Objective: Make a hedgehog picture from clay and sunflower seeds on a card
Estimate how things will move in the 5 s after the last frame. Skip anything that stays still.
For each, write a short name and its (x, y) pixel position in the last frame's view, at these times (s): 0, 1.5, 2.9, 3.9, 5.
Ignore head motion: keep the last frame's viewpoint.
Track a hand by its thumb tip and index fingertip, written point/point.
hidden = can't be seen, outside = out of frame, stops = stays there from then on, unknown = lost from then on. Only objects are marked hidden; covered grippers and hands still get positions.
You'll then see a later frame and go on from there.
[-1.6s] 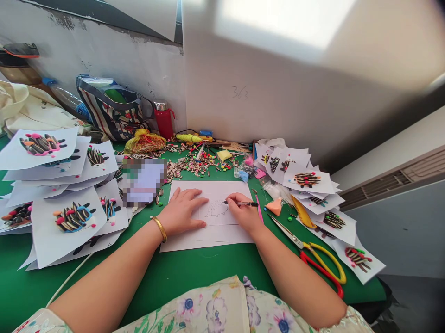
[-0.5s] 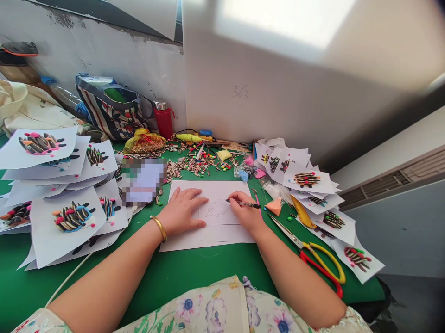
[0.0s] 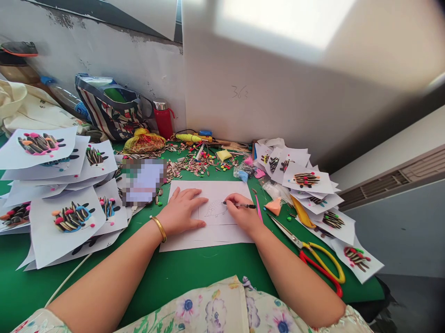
black pen: (241, 204) (235, 212) (237, 211) (239, 207) (242, 205)
right hand: (229, 202)/(225, 203) (222, 209)/(218, 210) (224, 208)/(220, 210) (228, 205)/(224, 207) (230, 202)/(226, 204)

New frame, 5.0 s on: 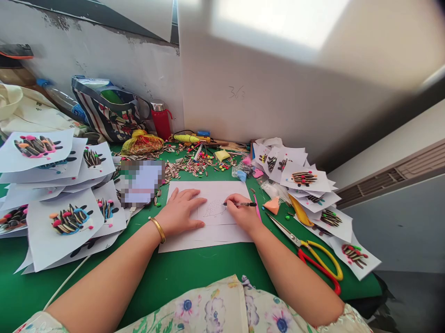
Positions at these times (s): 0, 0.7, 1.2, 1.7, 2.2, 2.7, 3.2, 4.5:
black pen: (241, 204) (241, 203) (242, 203) (241, 204) (232, 213) (234, 212) (236, 210) (238, 208)
right hand: (229, 202)/(225, 204) (231, 201)/(227, 203) (232, 203)/(228, 204) (230, 204)/(226, 206) (220, 212)/(215, 214) (221, 211)/(217, 214) (224, 209)/(219, 211) (227, 207)/(222, 208)

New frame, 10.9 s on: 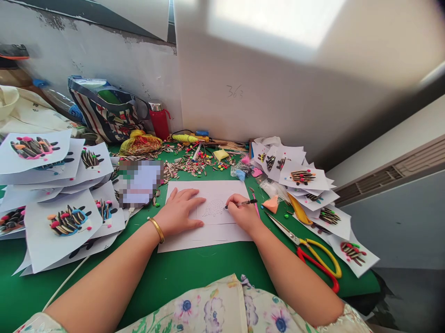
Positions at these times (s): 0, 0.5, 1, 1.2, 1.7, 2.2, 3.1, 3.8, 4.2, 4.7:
black pen: (241, 203) (238, 207) (237, 209) (235, 210) (246, 200) (239, 206) (244, 207) (239, 195) stops
left hand: (202, 224)/(206, 201) (202, 224)/(206, 201) (202, 224)/(206, 200) (202, 224)/(206, 200) (202, 224)/(205, 200) (200, 221)/(204, 198) (202, 223)/(204, 198) (201, 226)/(203, 204) (201, 224)/(204, 203) (205, 210)/(206, 199)
right hand: (231, 204)/(227, 207) (227, 208)/(222, 211) (225, 210)/(220, 213) (224, 210)/(219, 213) (232, 195)/(229, 196) (235, 201)/(231, 192) (245, 195)/(237, 191) (239, 178)/(241, 173) (236, 180)/(238, 174) (262, 187)/(262, 182)

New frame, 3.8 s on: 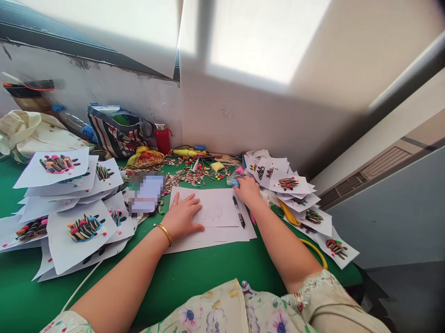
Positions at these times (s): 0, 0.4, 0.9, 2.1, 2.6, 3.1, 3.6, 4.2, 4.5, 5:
small piece of white clay: hidden hidden (252, 188) (212, 210) (212, 209) (213, 214) (213, 214) (210, 210) stops
left hand: (204, 230)/(204, 210) (203, 229)/(205, 209) (207, 215)/(207, 205) (209, 212)/(209, 210) (208, 212)/(214, 205) (211, 216)/(212, 214) (210, 214)/(211, 214) (210, 212)/(210, 208) stops
right hand: (236, 187)/(237, 182) (232, 188)/(234, 183) (255, 193)/(255, 189) (213, 213)/(211, 212) (216, 207)/(213, 211) (216, 208)/(218, 218) (215, 209)/(214, 215) (214, 211)/(212, 209) stops

